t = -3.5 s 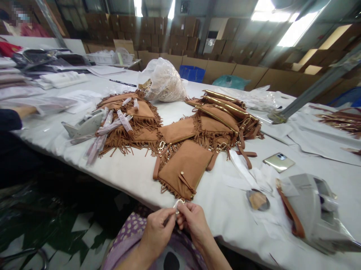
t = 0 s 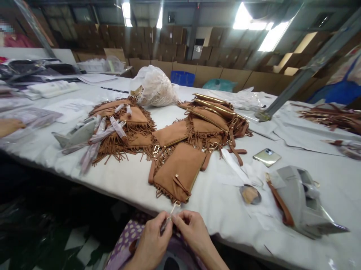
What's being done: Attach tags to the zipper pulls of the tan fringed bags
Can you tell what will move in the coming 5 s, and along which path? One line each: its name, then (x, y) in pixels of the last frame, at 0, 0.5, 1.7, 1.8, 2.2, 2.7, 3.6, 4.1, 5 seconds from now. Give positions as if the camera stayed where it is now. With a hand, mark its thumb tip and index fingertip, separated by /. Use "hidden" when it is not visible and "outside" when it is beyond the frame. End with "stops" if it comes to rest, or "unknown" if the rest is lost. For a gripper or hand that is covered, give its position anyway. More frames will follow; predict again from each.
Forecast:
left hand: (173, 219)/(173, 228) (168, 211)/(170, 225) (169, 214)/(171, 224) (170, 215)/(171, 225) (170, 213)/(162, 213) (168, 219)/(160, 213) (200, 206)/(208, 197) (213, 205)/(208, 214) (208, 197)/(204, 209)
right hand: (173, 213)/(176, 226) (170, 213)/(174, 226) (174, 218)/(176, 208) (174, 217)/(175, 209) (172, 215)/(174, 207) (182, 207)/(180, 212) (202, 200)/(200, 196) (213, 201)/(209, 205) (259, 200)/(263, 209)

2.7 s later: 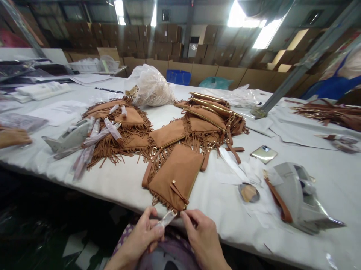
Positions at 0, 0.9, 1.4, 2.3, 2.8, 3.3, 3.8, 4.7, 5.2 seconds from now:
white tissue paper sheet: hidden hidden hidden hidden (250, 177) (206, 200) (201, 200) (221, 180) (233, 179)
small tissue wrap around a metal clasp: (167, 219) hidden hidden hidden (180, 227) (178, 227) (177, 229) stops
left hand: (165, 223)/(158, 216) (198, 207)/(206, 198) (211, 206)/(206, 215) (207, 198)/(203, 210) (204, 194)/(204, 205) (200, 191)/(201, 200) (198, 191)/(199, 199) (201, 191)/(202, 196) (201, 192)/(201, 201)
right hand: (180, 210)/(178, 214) (200, 201)/(198, 197) (212, 202)/(207, 206) (257, 197)/(261, 207) (239, 185)/(235, 187) (209, 203)/(205, 205) (198, 209)/(207, 218) (223, 184)/(236, 198) (224, 181)/(228, 189)

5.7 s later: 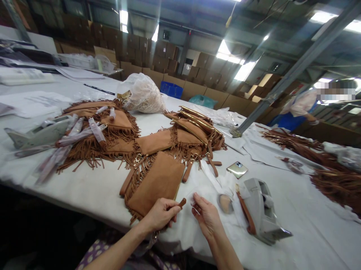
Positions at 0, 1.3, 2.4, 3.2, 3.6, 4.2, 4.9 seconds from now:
tan fringed bag: (156, 181) (157, 181) (158, 181) (158, 182) (158, 182) (158, 182) (157, 189)
white tissue paper sheet: (193, 201) (182, 206) (192, 206) (184, 208) (182, 208) (178, 213) (168, 243)
left hand: (182, 207)/(176, 219) (179, 208)/(182, 206) (182, 207)/(181, 214) (183, 207)/(181, 215) (181, 212)/(175, 206) (173, 222)/(178, 203) (133, 225)/(132, 233)
right hand: (194, 193)/(194, 197) (186, 201)/(184, 209) (193, 196)/(192, 207) (189, 199)/(189, 213) (182, 205)/(184, 217) (174, 218)/(176, 226) (154, 242)/(151, 237)

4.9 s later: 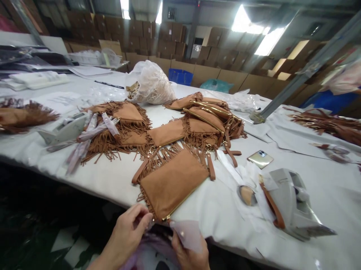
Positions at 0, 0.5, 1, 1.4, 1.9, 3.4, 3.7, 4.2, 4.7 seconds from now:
white tissue paper sheet: (187, 234) (160, 259) (186, 221) (194, 219) (191, 219) (161, 225) (163, 232) (162, 240) (164, 246)
left hand: (152, 215)/(152, 222) (167, 242)/(166, 245) (166, 227)/(171, 211) (173, 213)/(179, 213) (169, 216)/(172, 206) (168, 226)/(166, 238) (170, 220)/(167, 239) (171, 230)/(173, 235) (167, 221)/(168, 218)
right hand: (173, 231)/(170, 226) (175, 249)/(166, 236) (183, 217)/(179, 230) (189, 215)/(186, 223) (182, 214)/(179, 224) (168, 221)/(164, 226) (170, 214)/(168, 222) (164, 213)/(171, 213) (173, 214)/(171, 224)

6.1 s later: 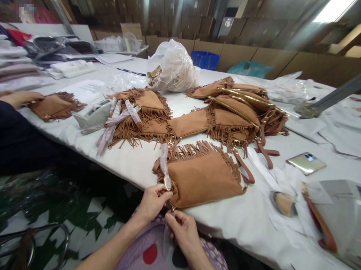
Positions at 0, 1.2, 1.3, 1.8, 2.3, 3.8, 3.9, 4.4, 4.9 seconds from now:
white tissue paper sheet: (168, 234) (165, 236) (165, 235) (167, 230) (163, 229) (170, 225) (169, 225) (167, 231) (170, 222)
left hand: (172, 191)/(171, 195) (171, 215)/(170, 218) (171, 214)/(169, 218) (170, 216)/(170, 217) (165, 213)/(164, 216) (164, 231)/(173, 214) (164, 229)/(174, 214) (170, 215)/(172, 227) (172, 216)/(170, 227)
right hand: (166, 213)/(167, 223) (173, 219)/(171, 220) (172, 217)/(172, 220) (170, 216)/(172, 223) (171, 217)/(171, 220) (173, 214)/(169, 220) (171, 218)/(169, 221) (170, 213)/(171, 223) (172, 212)/(171, 224)

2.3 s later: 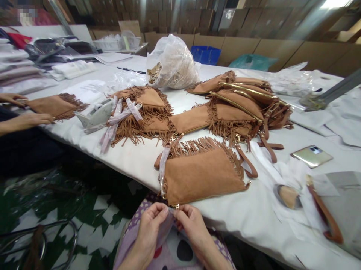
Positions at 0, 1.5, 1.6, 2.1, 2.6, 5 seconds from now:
white tissue paper sheet: (168, 224) (174, 219) (173, 220) (171, 225) (174, 216) (170, 218)
left hand: (169, 208)/(168, 211) (168, 225)/(177, 209) (169, 223)/(178, 209) (174, 209)/(176, 221) (176, 211)/(174, 221) (175, 212)/(179, 212)
right hand: (175, 211)/(175, 215) (177, 208)/(173, 214) (175, 212)/(173, 216) (174, 207)/(175, 218) (175, 207)/(175, 219) (218, 233)/(218, 242)

